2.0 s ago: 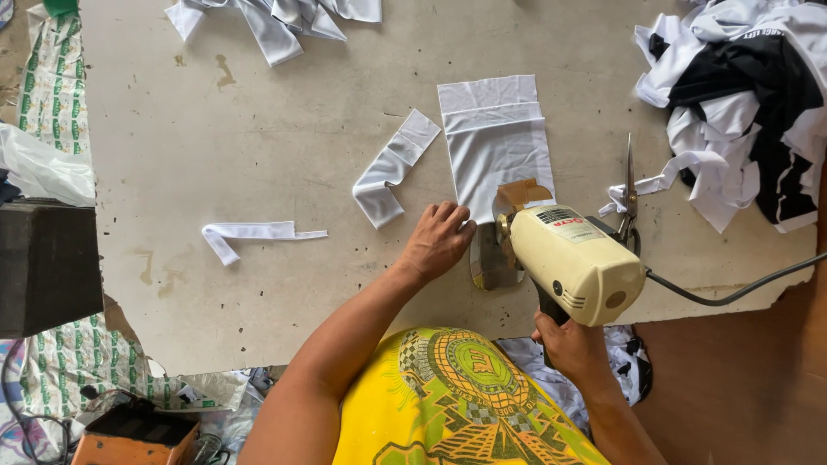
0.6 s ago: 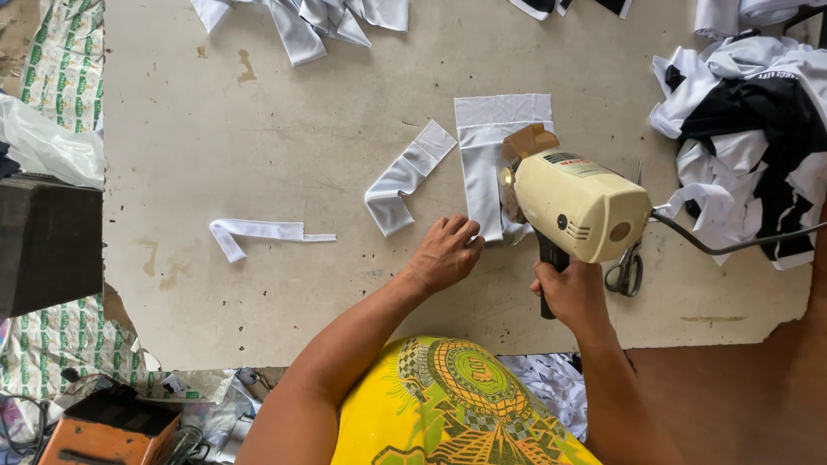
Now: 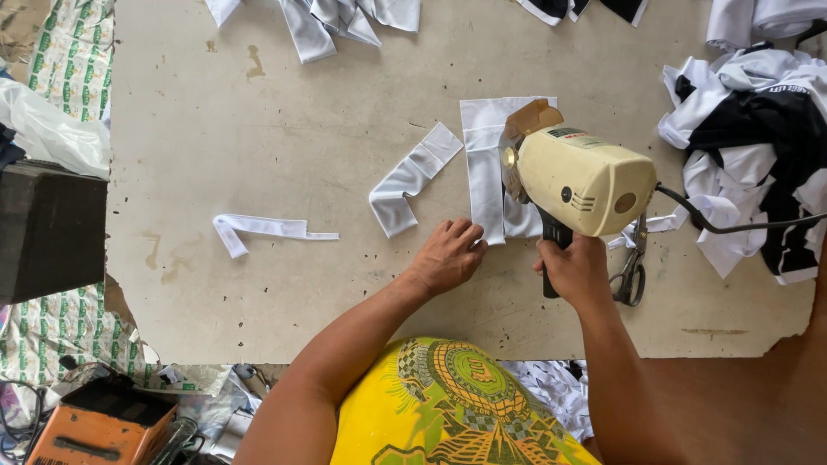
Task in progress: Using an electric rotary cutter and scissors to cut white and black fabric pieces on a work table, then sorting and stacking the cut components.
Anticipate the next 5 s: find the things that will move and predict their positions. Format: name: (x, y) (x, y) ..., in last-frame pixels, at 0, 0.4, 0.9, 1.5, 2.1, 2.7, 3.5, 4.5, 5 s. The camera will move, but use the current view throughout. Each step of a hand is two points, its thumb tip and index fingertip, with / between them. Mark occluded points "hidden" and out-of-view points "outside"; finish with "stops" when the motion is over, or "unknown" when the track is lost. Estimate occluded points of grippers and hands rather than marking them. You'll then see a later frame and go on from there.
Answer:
cream electric rotary cutter: (576, 182) (577, 157) (565, 90) (601, 338) (601, 309) (603, 294) (612, 258) (609, 212) (600, 193)
white fabric panel: (496, 161) (493, 162) (530, 172) (530, 172) (539, 162) (534, 162) (533, 159) (520, 150) (508, 146)
white fabric strip: hidden hidden (456, 162) (340, 144) stops
left hand: (480, 250)/(471, 257) (480, 250)/(474, 255) (447, 238)/(448, 235) (492, 234)/(499, 226) (506, 234)/(505, 238) (508, 239)/(502, 243) (508, 238)/(501, 244) (505, 238)/(499, 244) (497, 236)/(491, 244)
right hand: (545, 245)/(539, 260) (544, 224)/(536, 239) (535, 169)/(534, 162) (571, 382)/(574, 381) (569, 357)/(608, 321) (566, 342)/(596, 313) (572, 310)/(578, 308) (576, 272)/(572, 288) (572, 256)/(567, 272)

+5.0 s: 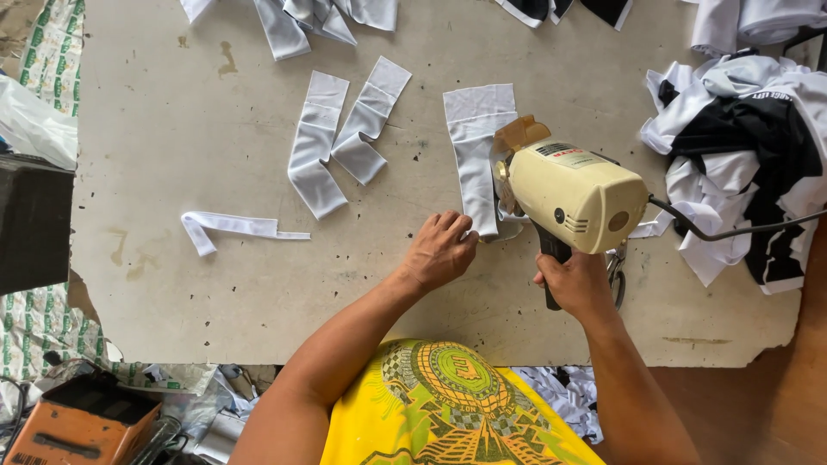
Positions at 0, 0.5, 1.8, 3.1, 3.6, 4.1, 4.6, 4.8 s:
cream electric rotary cutter: (570, 198) (561, 181) (551, 160) (538, 160) (607, 340) (599, 310) stops
white fabric panel: (479, 149) (469, 140) (465, 149) (497, 193) (512, 158) (506, 172) stops
left hand: (470, 239)/(465, 248) (500, 241)/(503, 214) (495, 250)/(490, 227) (400, 227)/(392, 215) (504, 226)/(494, 196) (511, 248)/(505, 242) (504, 242)/(503, 243) (500, 241)/(505, 243)
right hand: (542, 261)/(537, 278) (531, 247)/(527, 265) (522, 227)/(516, 242) (512, 229)/(512, 236) (584, 388)/(585, 385) (571, 361)/(574, 346) (564, 358)/(570, 344) (563, 355)/(565, 349)

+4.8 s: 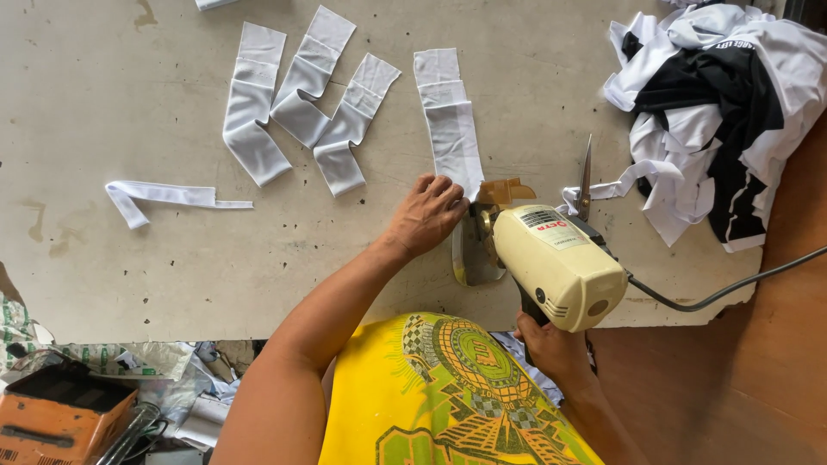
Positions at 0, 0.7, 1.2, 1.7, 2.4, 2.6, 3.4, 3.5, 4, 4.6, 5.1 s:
cream electric rotary cutter: (550, 265) (545, 237) (546, 213) (544, 202) (540, 189) (544, 198) (542, 185) (543, 183) (541, 164) (538, 147) (533, 143)
white fabric panel: (448, 123) (444, 122) (445, 128) (447, 132) (445, 134) (444, 133) (445, 137) (445, 138) (444, 140) (440, 138) (436, 126)
left hand: (453, 201)/(458, 203) (456, 208)/(459, 210) (457, 213)/(462, 213) (453, 170)/(445, 141) (456, 175)/(454, 148) (454, 175)/(455, 150) (456, 180)/(458, 157) (456, 180)/(460, 157) (453, 185)/(461, 161) (454, 188)/(460, 164) (498, 241)/(509, 208)
right hand: (518, 315)/(521, 310) (510, 298)/(505, 316) (512, 277)/(508, 296) (508, 265)/(505, 284) (505, 254)/(499, 273) (506, 263)/(502, 280) (504, 250)/(500, 268) (507, 249)/(501, 267) (507, 232)/(500, 249) (505, 219)/(497, 235) (493, 210)/(484, 229)

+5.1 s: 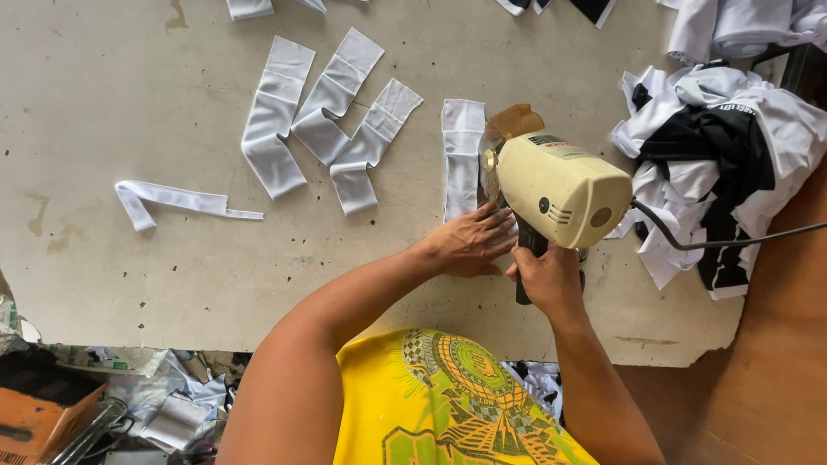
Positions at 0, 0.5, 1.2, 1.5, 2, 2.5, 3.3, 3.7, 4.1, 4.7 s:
cream electric rotary cutter: (557, 190) (555, 169) (552, 103) (544, 96) stops
white fabric panel: (463, 161) (460, 162) (460, 188) (458, 201) (458, 201) (443, 161) outside hidden hidden hidden
white fabric strip: (332, 96) (332, 96) (332, 96) (332, 96) (332, 96) (315, 138) hidden hidden hidden hidden
thin bent white fabric scrap: (174, 198) (174, 198) (174, 198) (174, 198) (174, 198) (174, 198) (174, 198) (217, 194) (361, 239) hidden
thin white fabric scrap: hidden (505, 206) (502, 202) (510, 210) (510, 312) (499, 317) (499, 317) (499, 317) (509, 297) hidden
left hand: (504, 272)/(517, 241) (500, 275)/(514, 245) (501, 296)/(517, 284) (486, 391)/(505, 364) (443, 334)/(449, 313) (293, 230)/(296, 196) (172, 273)/(174, 246) (199, 244)/(187, 183) (347, 254)/(346, 243) (466, 309)/(477, 296)
right hand: (510, 249)/(500, 266) (512, 228)/(504, 243) (534, 155)/(539, 154) (509, 253)/(512, 241) (448, 294)/(457, 271) (373, 198)/(402, 189) outside (339, 234)/(337, 215) (480, 324)/(515, 319) (578, 315)/(599, 303)

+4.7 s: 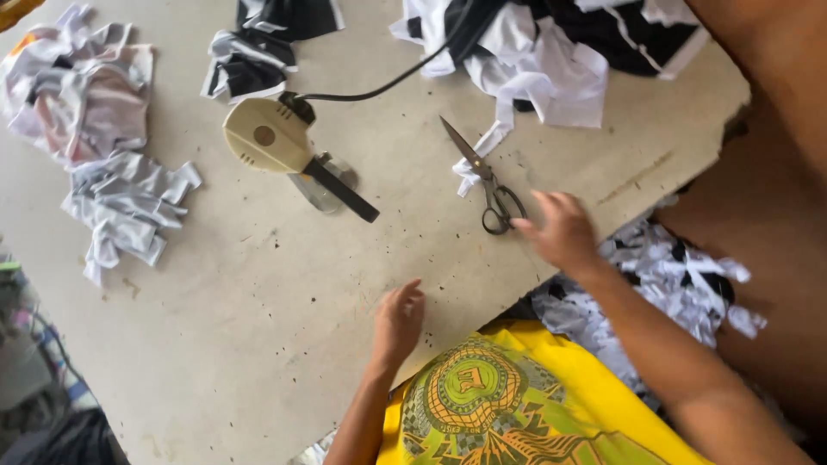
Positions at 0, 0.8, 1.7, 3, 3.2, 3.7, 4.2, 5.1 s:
cream electric rotary cutter: (278, 145) (278, 145) (244, 122) (156, 67) stops
long narrow white fabric ribbon: (483, 147) (444, 139) (481, 183) stops
black white-edged fabric piece: hidden hidden hidden (318, 190) (330, 208) (315, 179) (313, 187) (297, 209)
folded black and white fabric piece: hidden hidden (216, 51) (216, 51) (216, 51) (247, 198) (250, 223) (215, 248)
left hand: (417, 303)/(421, 284) (422, 292)/(423, 282) (291, 257)/(288, 251) (321, 247)/(298, 226) (328, 247)/(309, 237) (314, 252)/(297, 227) (321, 257)/(294, 243) (317, 252)/(283, 228)
right hand: (525, 222)/(541, 195) (467, 146)/(461, 130) (303, 171)/(279, 127) (315, 226)/(324, 215) (287, 108)/(290, 87) (325, 237)/(322, 222) (307, 199)/(302, 181) (302, 194)/(297, 198)

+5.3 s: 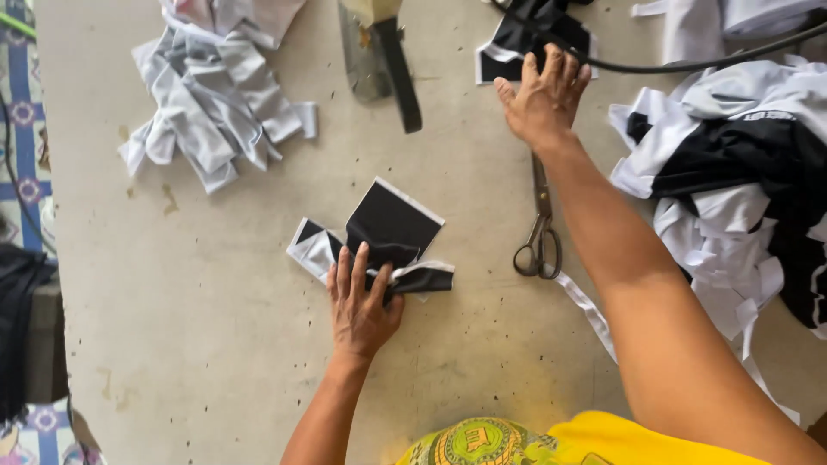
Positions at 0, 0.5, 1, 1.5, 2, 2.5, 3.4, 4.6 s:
black white-edged fabric piece: (393, 226) (430, 237) (430, 237) hidden hidden hidden hidden hidden
folded black and white fabric piece: (329, 256) (331, 241) (325, 221) (326, 205) (307, 203) hidden hidden hidden
bunch of black white-edged fabric pieces: (536, 41) outside (391, 187) (389, 197) (370, 193) (342, 288) outside outside
left hand: (392, 293)/(389, 266) (393, 293)/(384, 268) (389, 291)/(391, 258) (391, 293)/(381, 254) (389, 276)/(387, 245) (373, 288)/(381, 268) outside (255, 113)/(201, 107)
right hand: (492, 93)/(521, 66) (466, 86)/(499, 58) (438, 90)/(465, 51) (457, 63)/(470, 23) (453, 68)/(466, 52) (395, 295)/(392, 275) (422, 321)/(422, 305) (428, 321)/(430, 305)

